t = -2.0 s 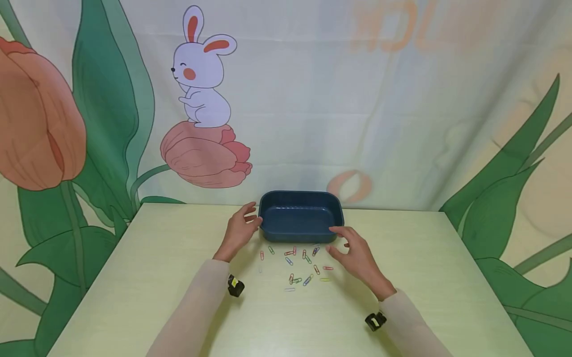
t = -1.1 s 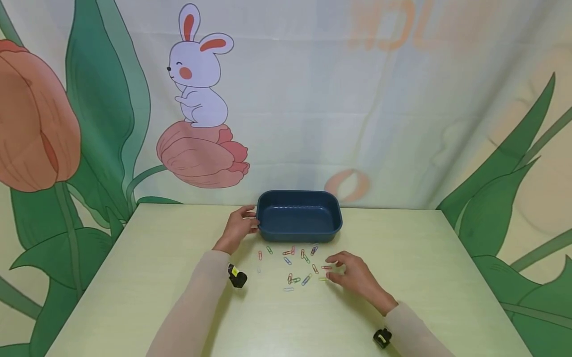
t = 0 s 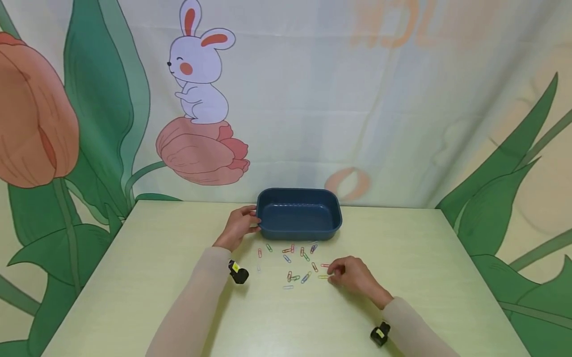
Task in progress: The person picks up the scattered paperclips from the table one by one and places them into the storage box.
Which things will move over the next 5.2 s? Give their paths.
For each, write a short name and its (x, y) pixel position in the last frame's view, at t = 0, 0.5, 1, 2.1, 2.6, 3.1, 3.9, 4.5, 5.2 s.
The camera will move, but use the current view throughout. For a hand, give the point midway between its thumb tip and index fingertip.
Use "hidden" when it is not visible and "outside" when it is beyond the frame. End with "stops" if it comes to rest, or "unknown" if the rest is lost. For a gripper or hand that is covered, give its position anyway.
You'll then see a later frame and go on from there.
yellow paperclip: (323, 277) (322, 277) (323, 277) (325, 265) (327, 240) (324, 220) (316, 198) (308, 199) (304, 205)
right hand: (319, 266) (320, 266) (319, 266) (319, 255) (322, 236) (319, 218) (310, 197) (303, 197) (300, 200)

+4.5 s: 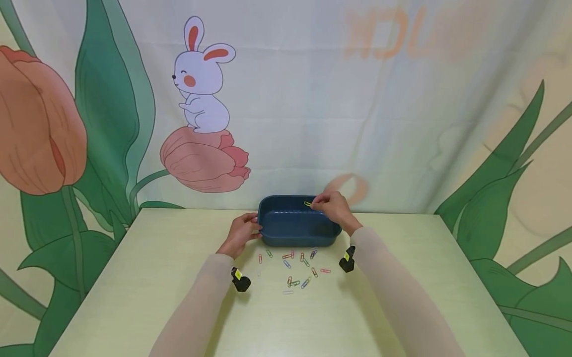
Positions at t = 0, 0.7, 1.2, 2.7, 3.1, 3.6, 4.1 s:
yellow paperclip: (307, 204) (304, 210) (304, 224) stops
right hand: (303, 203) (299, 206) (298, 202) (304, 231) (308, 242) (313, 253) (317, 258)

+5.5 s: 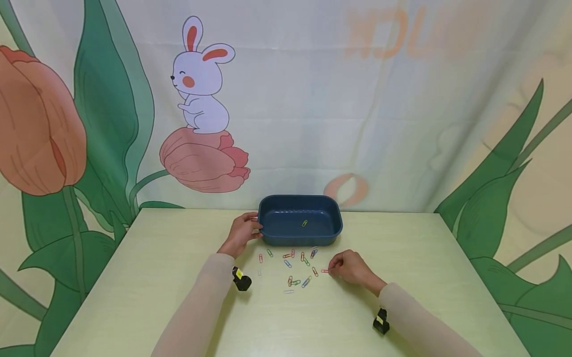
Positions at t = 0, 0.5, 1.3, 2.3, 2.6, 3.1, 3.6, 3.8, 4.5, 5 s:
pink paperclip: (325, 271) (325, 271) (325, 269) (326, 266) (327, 254) (327, 234) (322, 216) (317, 211) (309, 207) (307, 208)
right hand: (319, 261) (320, 261) (320, 259) (321, 256) (321, 248) (321, 230) (315, 214) (311, 209) (303, 204) (301, 204)

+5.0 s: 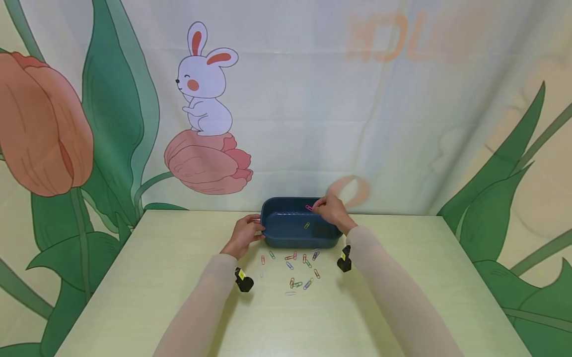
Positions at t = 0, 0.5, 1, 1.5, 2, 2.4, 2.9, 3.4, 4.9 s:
pink paperclip: (309, 208) (316, 226) stops
right hand: (303, 206) (303, 208) (303, 206) (305, 215) (308, 229) (310, 245) (306, 260) (302, 269) (305, 269)

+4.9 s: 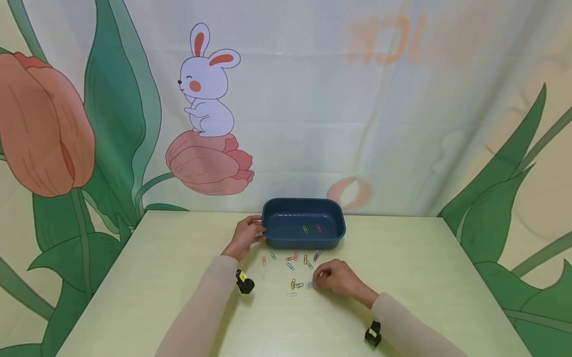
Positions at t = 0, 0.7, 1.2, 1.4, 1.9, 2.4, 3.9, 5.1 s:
blue paperclip: (309, 285) (312, 259) (312, 241) (311, 231) (305, 216) (302, 208) (302, 223) (302, 223)
right hand: (306, 270) (309, 250) (308, 235) (307, 226) (302, 212) (297, 205) (296, 204) (307, 218)

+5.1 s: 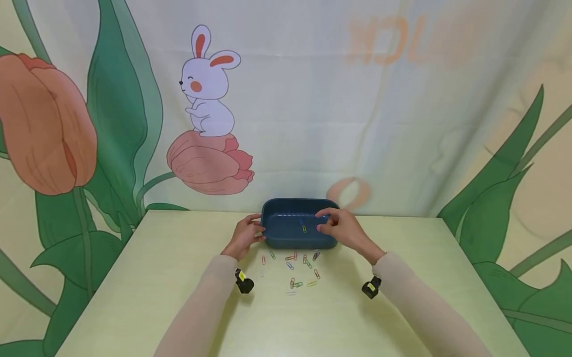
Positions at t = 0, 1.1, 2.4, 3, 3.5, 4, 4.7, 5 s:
yellow paperclip: (312, 284) (312, 284) (311, 285) (312, 282) (315, 259) (316, 237) (307, 212) (307, 207)
right hand: (307, 217) (304, 253) (305, 274) (308, 269) (309, 250) (309, 231) (300, 210) (300, 205)

